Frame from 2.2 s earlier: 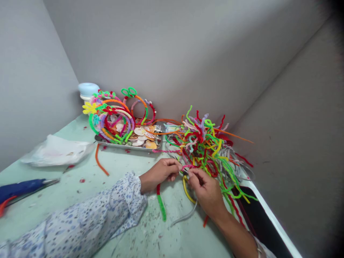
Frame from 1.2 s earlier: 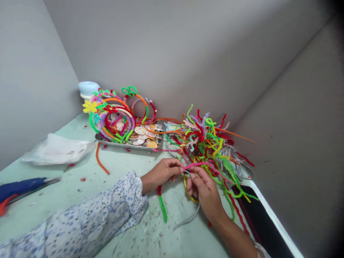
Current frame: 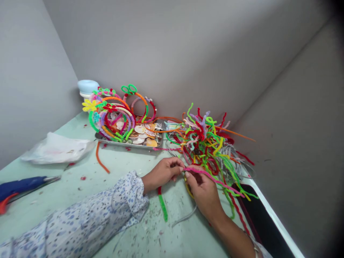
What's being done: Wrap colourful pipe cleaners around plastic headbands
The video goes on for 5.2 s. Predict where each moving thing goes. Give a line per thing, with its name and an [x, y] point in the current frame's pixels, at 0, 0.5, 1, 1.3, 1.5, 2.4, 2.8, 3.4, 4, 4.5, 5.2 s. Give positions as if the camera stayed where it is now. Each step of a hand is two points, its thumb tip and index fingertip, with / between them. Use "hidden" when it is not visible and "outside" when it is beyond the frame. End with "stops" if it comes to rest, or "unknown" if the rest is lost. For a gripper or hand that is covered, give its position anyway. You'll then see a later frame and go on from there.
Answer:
pink pipe cleaner: [214, 181] [219, 185] [218, 201] [216, 205] [219, 204] [204, 219] [209, 209] [213, 210] [210, 216] [206, 212] [195, 205]
right hand: [188, 173]/[186, 168] [191, 173]/[187, 173] [188, 179]/[181, 175] [186, 180]/[181, 176] [189, 179]/[183, 174] [192, 175]/[190, 171] [195, 169]/[191, 166] [193, 169]/[190, 166] [186, 174]/[186, 170] [190, 174]/[187, 171] [192, 177]/[186, 173]

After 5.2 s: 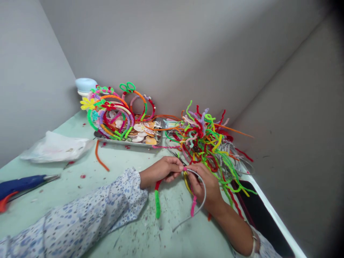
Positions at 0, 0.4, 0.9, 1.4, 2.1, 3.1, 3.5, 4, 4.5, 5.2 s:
pink pipe cleaner: [194, 201] [186, 171] [185, 172] [193, 166] [192, 163] [226, 172] [227, 178] [222, 179] [217, 196] [195, 208]
right hand: [191, 173]/[185, 170] [191, 174]/[185, 170] [192, 175]/[184, 171] [199, 161]/[197, 160] [193, 164]/[189, 167] [193, 166]/[190, 168] [192, 168]/[189, 170] [188, 170]/[187, 167] [190, 171]/[186, 172] [188, 177]/[182, 174]

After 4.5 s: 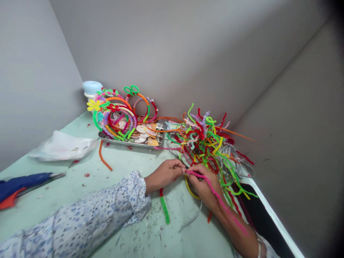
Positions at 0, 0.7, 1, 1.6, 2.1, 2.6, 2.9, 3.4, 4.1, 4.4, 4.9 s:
pink pipe cleaner: [217, 197] [196, 209] [204, 204] [203, 204] [197, 206] [196, 208] [198, 210] [197, 209] [202, 209] stops

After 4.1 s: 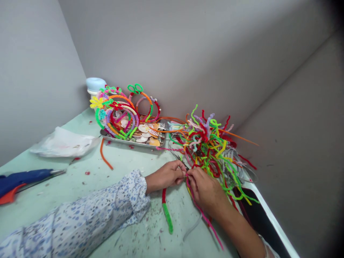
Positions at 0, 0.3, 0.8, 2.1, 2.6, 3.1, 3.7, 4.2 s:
pink pipe cleaner: [203, 214] [203, 214] [204, 212] [206, 204] [201, 204] [189, 179] [191, 170] [201, 164]
right hand: [191, 178]/[187, 177] [191, 179]/[187, 177] [190, 179]/[187, 177] [190, 176]/[188, 173] [194, 180]/[187, 177] [194, 181]/[187, 179] [193, 177]/[189, 174] [195, 169]/[188, 172]

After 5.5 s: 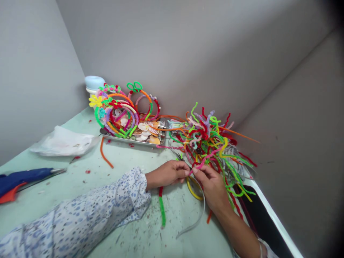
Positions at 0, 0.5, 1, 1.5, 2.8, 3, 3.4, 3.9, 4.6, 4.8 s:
pink pipe cleaner: [206, 158] [206, 157] [204, 158] [203, 159] [206, 163] [208, 167] [214, 164] [212, 170] [217, 191] [220, 193]
left hand: [192, 173]/[191, 177] [190, 172]/[189, 175] [187, 174]/[187, 174] [184, 175]/[186, 175] [187, 177]/[187, 179] [188, 179]/[188, 182] [187, 173]/[187, 174] [185, 173]/[187, 174] [184, 174]/[186, 174] [189, 170]/[186, 175]
right hand: [195, 168]/[194, 172] [193, 169]/[192, 172] [189, 171]/[189, 173] [189, 173]/[187, 173] [195, 173]/[199, 154] [210, 168]/[223, 149] [213, 167]/[223, 154] [191, 175]/[188, 173] [191, 177]/[188, 173] [190, 176]/[190, 175]

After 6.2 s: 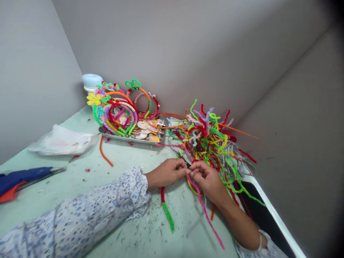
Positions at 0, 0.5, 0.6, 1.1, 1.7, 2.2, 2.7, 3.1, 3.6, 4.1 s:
pink pipe cleaner: [204, 209] [202, 207] [202, 205] [200, 205] [195, 198] [194, 198] [195, 196] [194, 194] [198, 195] [189, 169]
right hand: [190, 173]/[191, 170] [192, 173]/[191, 170] [191, 172]/[191, 170] [191, 171]/[190, 170] [192, 172]/[190, 170] [192, 172]/[190, 169] [192, 172]/[189, 168] [198, 163]/[192, 162] [189, 169]/[188, 165] [192, 170]/[187, 167]

